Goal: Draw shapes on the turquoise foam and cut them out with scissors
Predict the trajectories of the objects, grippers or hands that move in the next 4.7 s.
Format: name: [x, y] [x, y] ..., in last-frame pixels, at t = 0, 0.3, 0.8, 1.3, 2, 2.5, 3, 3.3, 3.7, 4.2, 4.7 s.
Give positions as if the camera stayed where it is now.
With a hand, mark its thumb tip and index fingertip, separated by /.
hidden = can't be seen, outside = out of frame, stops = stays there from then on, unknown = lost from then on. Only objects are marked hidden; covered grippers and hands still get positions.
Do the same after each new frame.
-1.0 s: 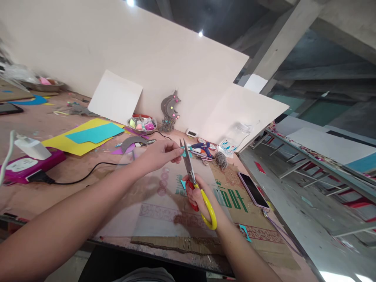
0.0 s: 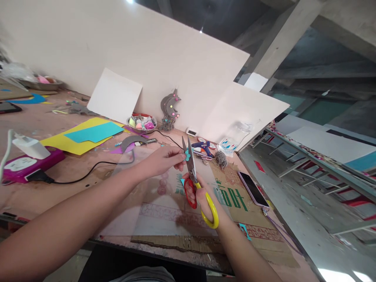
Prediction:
scissors with yellow and red handles: [195, 180] [195, 180] [195, 179] [195, 180] [194, 180] [195, 180] [195, 180] [195, 180] [194, 181] [207, 171] [206, 177]
small turquoise foam cutout: [187, 155] [188, 155] [188, 154] [187, 155] [185, 155] [185, 156] [184, 154] [183, 155] [181, 154] [163, 155] [164, 156]
left hand: [187, 156]/[183, 166] [187, 156]/[183, 166] [187, 157]/[183, 168] [186, 156]/[182, 166] [182, 155]/[181, 163] [183, 155]/[183, 164] [183, 153]/[182, 160] [182, 152]/[180, 159] [181, 150]/[178, 158] [162, 154]/[158, 158] [170, 153]/[166, 153]
right hand: [200, 188]/[184, 180] [199, 186]/[184, 180] [199, 185]/[185, 179] [198, 185]/[186, 181] [199, 188]/[184, 179] [198, 187]/[184, 180] [198, 186]/[184, 180] [197, 186]/[185, 182] [195, 186]/[185, 181] [198, 174]/[202, 169] [201, 181]/[206, 177]

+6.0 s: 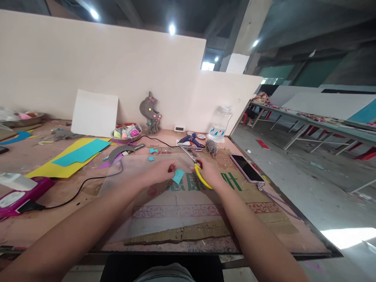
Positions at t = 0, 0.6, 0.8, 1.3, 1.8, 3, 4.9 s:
scissors with yellow and red handles: [196, 163] [189, 160] [192, 158] [175, 170] [173, 172] [173, 175] [172, 175]
square piece of turquoise foam: [178, 176] [175, 172] [176, 168] [160, 146] stops
left hand: [174, 174]/[176, 172] [170, 172]/[172, 169] [169, 168]/[166, 175] [149, 148]/[148, 155] [153, 151]/[152, 159] [157, 151]/[157, 159] [153, 148]/[152, 157]
right hand: [191, 167]/[195, 162] [178, 168]/[182, 159] [180, 164]/[186, 158] [170, 176]/[171, 173] [168, 178]/[168, 175] [170, 179]/[166, 177] [168, 180]/[167, 178]

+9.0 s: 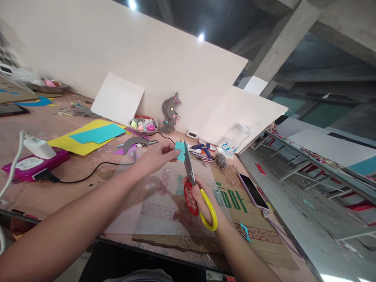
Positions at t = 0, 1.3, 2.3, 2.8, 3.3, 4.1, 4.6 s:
left hand: [181, 151]/[175, 156] [182, 155]/[176, 158] [182, 153]/[177, 157] [182, 151]/[175, 156] [182, 150]/[175, 156] [183, 149]/[174, 156] [185, 157]/[180, 166]
right hand: [192, 185]/[183, 183] [199, 191]/[182, 180] [197, 188]/[183, 183] [194, 190]/[182, 183] [192, 190]/[182, 183] [192, 189]/[183, 184] [195, 187]/[185, 182]

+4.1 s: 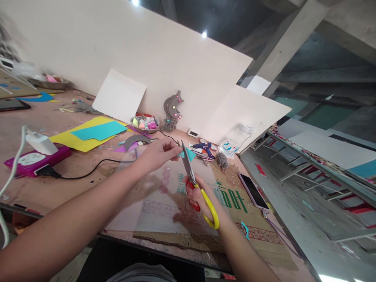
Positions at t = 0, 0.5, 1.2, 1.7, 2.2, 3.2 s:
left hand: [185, 148]/[177, 154] [188, 156]/[182, 165] [192, 158]/[188, 168] [190, 157]/[186, 167] [184, 153]/[181, 165] [180, 147]/[175, 157]

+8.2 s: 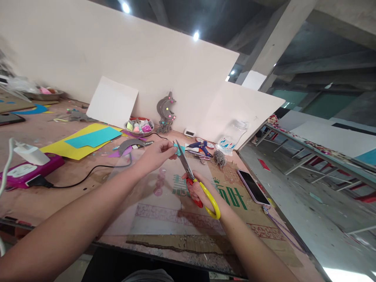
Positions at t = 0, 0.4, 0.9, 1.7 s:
left hand: [178, 148]/[172, 155] [177, 148]/[172, 155] [183, 154]/[179, 163] [185, 155]/[183, 165]

